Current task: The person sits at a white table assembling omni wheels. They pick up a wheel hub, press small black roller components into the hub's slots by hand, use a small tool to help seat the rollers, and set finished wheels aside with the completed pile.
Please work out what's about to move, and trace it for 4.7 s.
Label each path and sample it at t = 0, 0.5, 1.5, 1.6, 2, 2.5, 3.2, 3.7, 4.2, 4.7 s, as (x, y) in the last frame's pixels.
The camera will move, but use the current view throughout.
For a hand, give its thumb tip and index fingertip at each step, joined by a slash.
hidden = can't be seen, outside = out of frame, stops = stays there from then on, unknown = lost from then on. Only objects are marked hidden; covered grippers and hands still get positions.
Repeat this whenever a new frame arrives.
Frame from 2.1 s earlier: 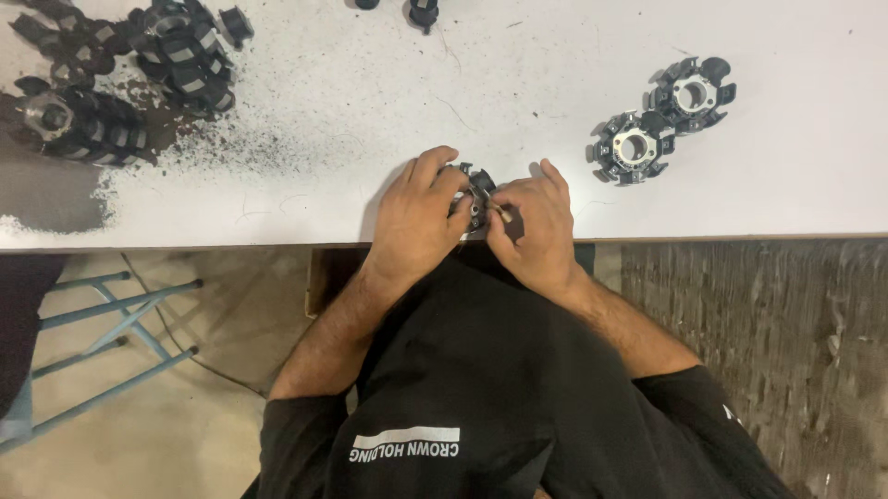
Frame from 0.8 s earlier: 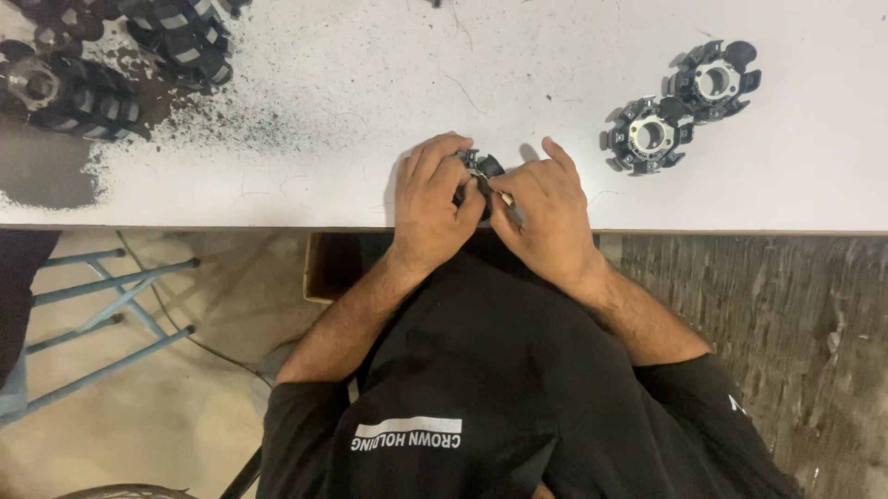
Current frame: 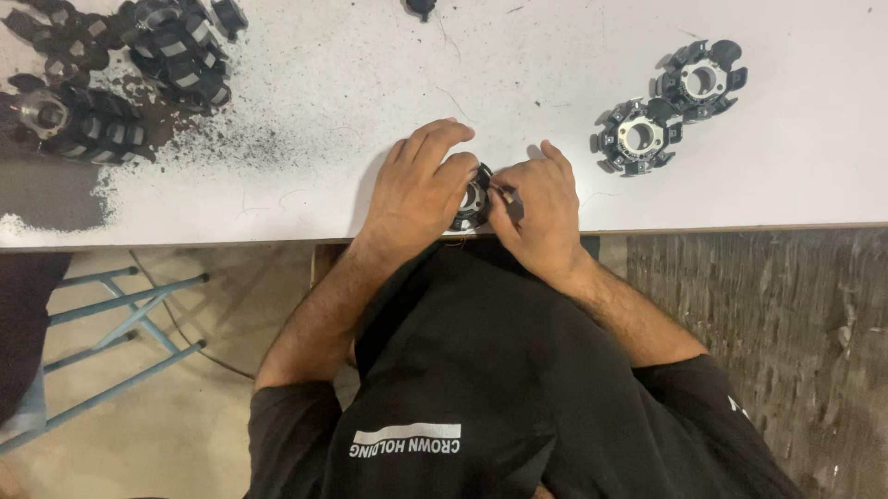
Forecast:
small blade tool with pale handle: (504, 194) (506, 195) (488, 190) (522, 170) (667, 86) outside (543, 162) (550, 167) (524, 179) (516, 183)
black wheel hub with metal center: (463, 198) (465, 199) (477, 196) (482, 190) (637, 86) hidden hidden hidden hidden hidden
stack of black wheel hubs: (180, 55) (180, 55) (180, 55) (180, 55) (180, 55) (180, 55) (312, 115) (318, 120) stops
black wheel hub with metal center: hidden hidden hidden hidden hidden hidden hidden (379, 152) (475, 182) (472, 182)
left hand: (465, 178)/(467, 167) (462, 185)/(463, 172) (458, 194)/(460, 182) (463, 198)/(463, 183) (411, 212)/(408, 205) (212, 181)/(159, 155) (341, 146)/(259, 44) (428, 175)/(357, 86) (490, 195)/(467, 175) (473, 209)/(471, 180)
right hand: (495, 193)/(498, 183) (495, 196)/(496, 182) (487, 205)/(487, 197) (497, 195)/(496, 187) (667, 93)/(677, 72) (747, 18)/outside (540, 176)/(554, 155) (548, 179)/(564, 158) (519, 184)/(532, 167) (507, 184)/(515, 170)

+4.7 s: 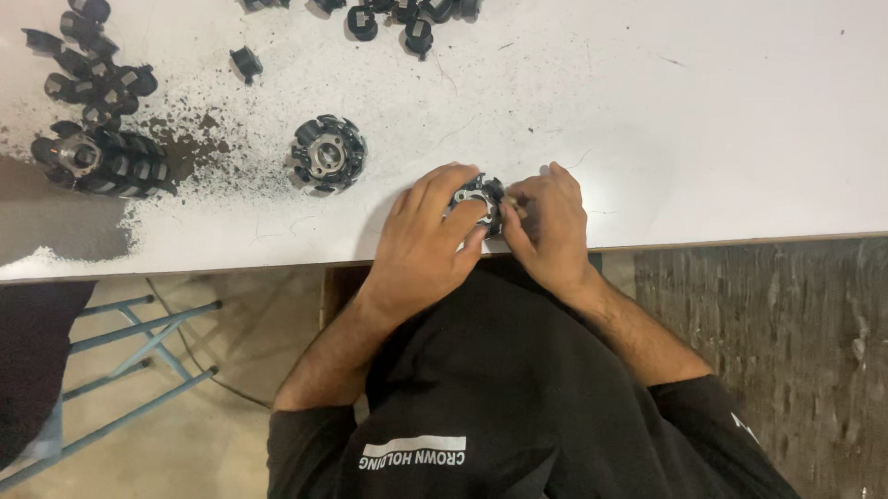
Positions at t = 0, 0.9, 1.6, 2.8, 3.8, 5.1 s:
small blade tool with pale handle: (515, 207) (507, 217) (502, 218) (507, 200) (503, 216) (665, 137)
black wheel hub with metal center: (472, 207) (475, 207) (475, 207) (473, 211) (480, 216) (647, 121)
left hand: (474, 232)/(471, 205) (484, 212)/(477, 205) (476, 206)/(469, 205) (464, 206)/(462, 196) (467, 206)/(464, 193) (394, 169)/(302, 100)
right hand: (506, 207)/(513, 194) (500, 218)/(503, 207) (498, 219)/(496, 208) (503, 207)/(503, 193) (496, 221)/(497, 208) (651, 148)/(666, 137)

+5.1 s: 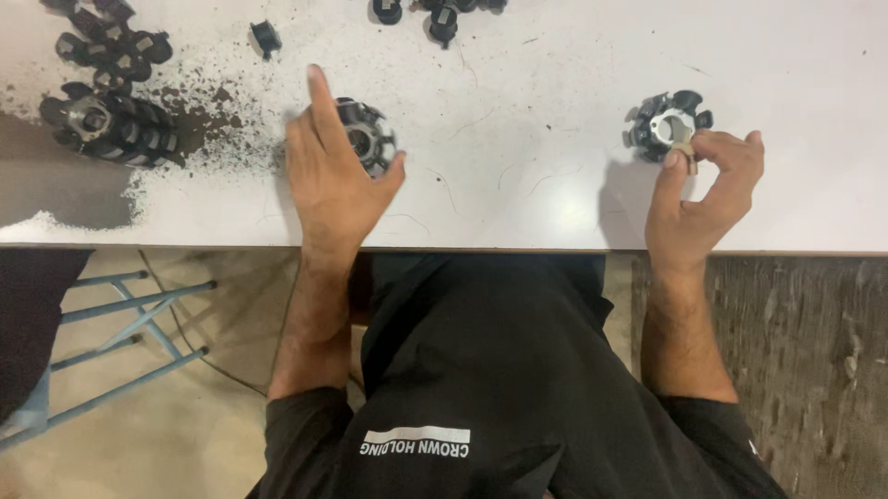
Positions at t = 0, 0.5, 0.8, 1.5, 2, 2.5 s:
small blade tool with pale handle: (684, 146) (552, 206) (525, 225) (521, 224) (518, 222) (527, 207)
black wheel hub with metal center: (669, 128) (687, 122) stops
black wheel hub with metal center: (358, 137) (491, 212) stops
left hand: (408, 158)/(323, 79) (498, 239)/(506, 187) (491, 215)/(487, 200) (494, 210)/(486, 204) (489, 210)/(483, 208) (490, 211)/(479, 194)
right hand: (669, 155)/(686, 145) (548, 212)/(561, 201) (515, 224)/(520, 211) (512, 224)/(517, 211) (514, 225)/(512, 213) (522, 210)/(528, 201)

